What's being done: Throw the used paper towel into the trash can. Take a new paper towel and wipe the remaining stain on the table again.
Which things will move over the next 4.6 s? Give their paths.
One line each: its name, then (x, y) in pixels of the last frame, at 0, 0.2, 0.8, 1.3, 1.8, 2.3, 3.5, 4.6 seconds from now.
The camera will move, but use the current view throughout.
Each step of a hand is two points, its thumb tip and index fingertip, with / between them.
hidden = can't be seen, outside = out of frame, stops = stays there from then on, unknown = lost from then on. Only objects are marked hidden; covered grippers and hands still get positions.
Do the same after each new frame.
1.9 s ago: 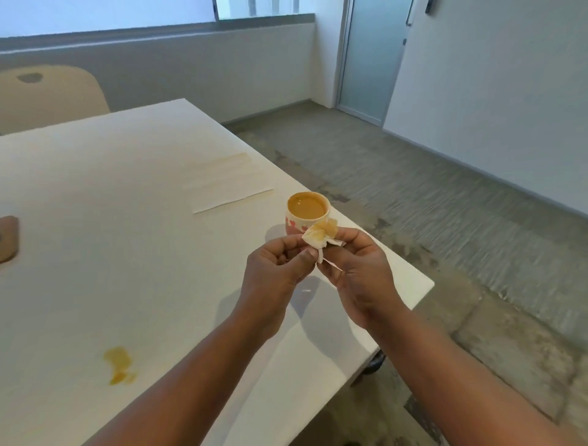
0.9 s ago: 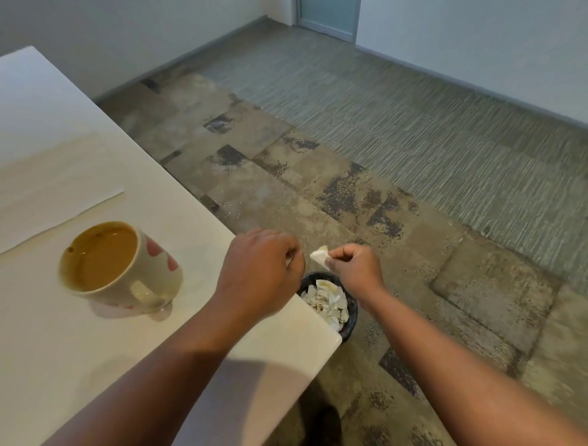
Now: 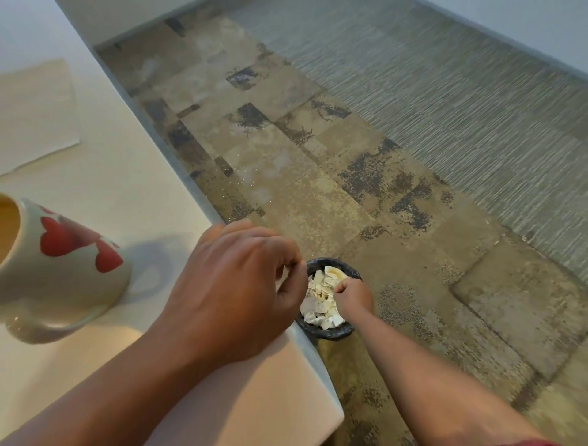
white paper towel: (32, 115) (32, 115) (32, 115) (32, 115) (51, 126) (32, 138) outside outside
left hand: (301, 259)/(280, 282) (297, 262)/(274, 288) (266, 272)/(288, 253) outside outside outside outside outside
right hand: (342, 297)/(336, 300) (328, 282)/(333, 297) (279, 249)/(252, 263) (120, 172)/(118, 173) (79, 149)/(66, 123) (61, 142)/(58, 148) outside outside

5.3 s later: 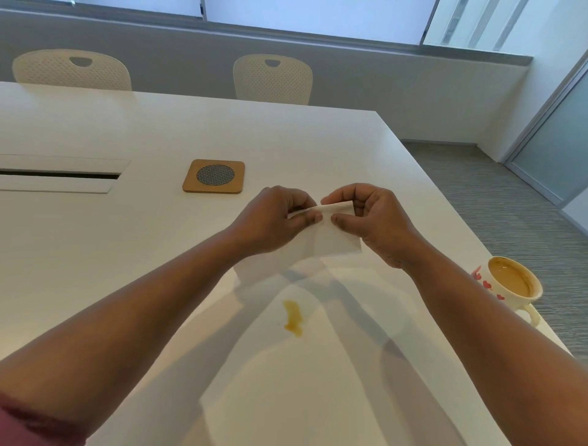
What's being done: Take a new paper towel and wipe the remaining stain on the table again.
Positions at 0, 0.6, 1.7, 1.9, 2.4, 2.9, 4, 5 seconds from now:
white paper towel: (308, 239) (311, 246) (287, 263) (285, 269) (284, 295) (272, 311) (246, 299) (308, 263)
left hand: (320, 212)/(318, 216) (300, 217)/(300, 220) (252, 274)/(265, 277) (267, 264)/(279, 258) (274, 276)/(295, 264) (261, 293)/(289, 280) (245, 252)/(255, 247) (226, 245)/(245, 236)
right hand: (334, 219)/(329, 206) (342, 205)/(341, 209) (309, 273)/(301, 249) (304, 278)/(297, 254) (306, 302)/(297, 273) (274, 325)/(288, 286) (260, 325)/(255, 284) (330, 254)/(321, 239)

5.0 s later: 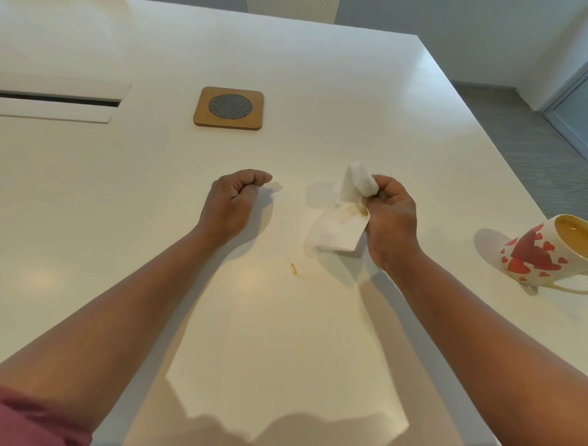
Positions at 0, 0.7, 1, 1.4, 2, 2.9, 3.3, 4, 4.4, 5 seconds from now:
white paper towel: (349, 211) (330, 216) (285, 242) (305, 304) (369, 237) (277, 297) (346, 223) (343, 225) (308, 215) (392, 211)
left hand: (248, 188)/(269, 179) (281, 205)/(289, 185) stops
right hand: (366, 204)/(359, 185) (354, 230)/(345, 225) (306, 254)/(280, 229) (331, 303)/(299, 297) (385, 236)/(381, 245) (305, 324)/(278, 318) (356, 224)/(341, 208) (356, 237)/(356, 239) (326, 230)/(301, 226) (391, 216)/(382, 203)

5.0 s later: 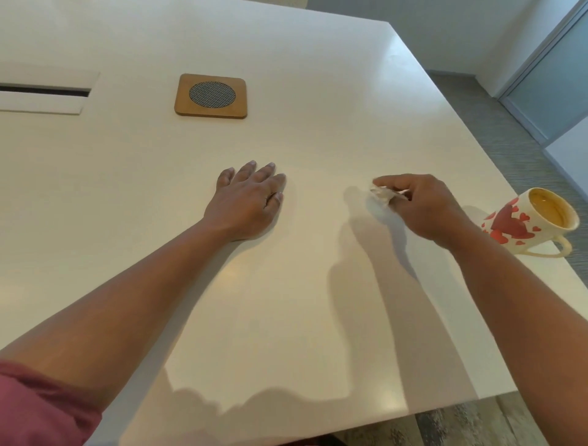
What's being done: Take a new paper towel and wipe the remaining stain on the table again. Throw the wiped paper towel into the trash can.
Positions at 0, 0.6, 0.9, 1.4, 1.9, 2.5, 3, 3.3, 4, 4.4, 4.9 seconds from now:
white paper towel: (385, 194) (325, 226) (306, 238) (288, 281) (333, 176) (290, 218) (377, 214) (478, 221) outside (578, 303) (501, 324)
left hand: (276, 192)/(281, 175) (277, 193)/(280, 174) (277, 193)/(280, 174) (276, 192)/(281, 174) (270, 191)/(278, 171) (270, 198)/(278, 167) (373, 217)/(383, 201) (481, 230)/(486, 223) outside (581, 289)/outside (536, 284)/(542, 287)
right hand: (385, 199)/(375, 187) (344, 229)/(315, 219) (327, 244)/(297, 231) (316, 269)/(282, 284) (337, 179)/(329, 171) (296, 216)/(283, 213) (380, 219)/(382, 208) (482, 231)/(477, 215) outside (580, 310)/(581, 302) (513, 332)/(503, 323)

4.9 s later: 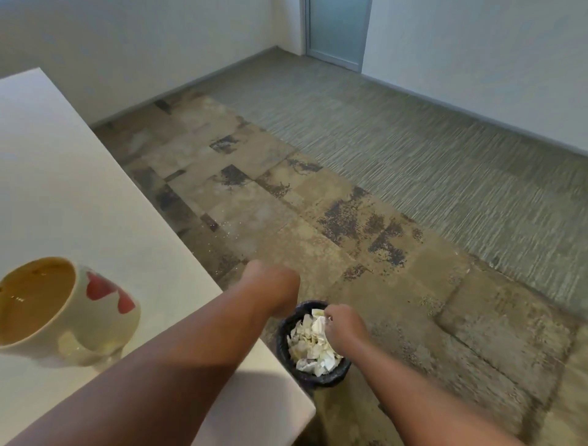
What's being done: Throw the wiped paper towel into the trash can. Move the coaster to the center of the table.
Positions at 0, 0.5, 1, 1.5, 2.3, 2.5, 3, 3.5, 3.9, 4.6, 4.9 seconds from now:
left hand: (275, 292)/(276, 295) (278, 286)/(280, 290) (275, 266)/(285, 258) (69, 279)/(78, 223) outside outside outside outside outside outside outside
right hand: (333, 324)/(324, 317) (318, 318)/(316, 321) (264, 255)/(254, 267) (91, 264)/(79, 274) outside outside outside outside outside outside outside

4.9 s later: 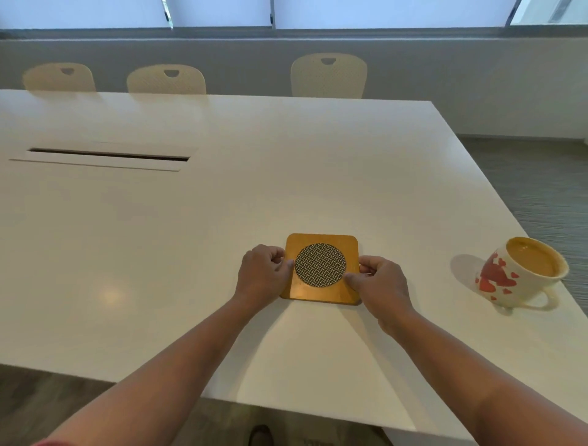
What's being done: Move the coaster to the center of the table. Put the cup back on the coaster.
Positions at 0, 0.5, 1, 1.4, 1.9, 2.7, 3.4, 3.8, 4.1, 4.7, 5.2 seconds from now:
white mug with red hearts: (519, 272) (519, 272) (519, 272) (519, 272) (519, 272) (519, 272) (520, 271) (498, 263) (426, 243) (331, 241) (324, 245)
left hand: (291, 259)/(285, 257) (296, 263)/(286, 246) (308, 271)/(298, 248) (309, 271)/(298, 249) (309, 271)/(296, 248) (507, 295)/(486, 235) (522, 293)/(514, 250) (492, 284)/(493, 239) (416, 266)/(419, 224) (317, 256)/(325, 219) (306, 260)/(320, 226)
right hand: (343, 274)/(352, 266) (337, 282)/(348, 266) (326, 296)/(347, 262) (328, 294)/(349, 259) (328, 292)/(348, 259) (557, 279)/(577, 276) (544, 286)/(531, 294) (522, 274)/(502, 281) (446, 261)/(430, 272) (333, 261)/(323, 265) (320, 263)/(308, 265)

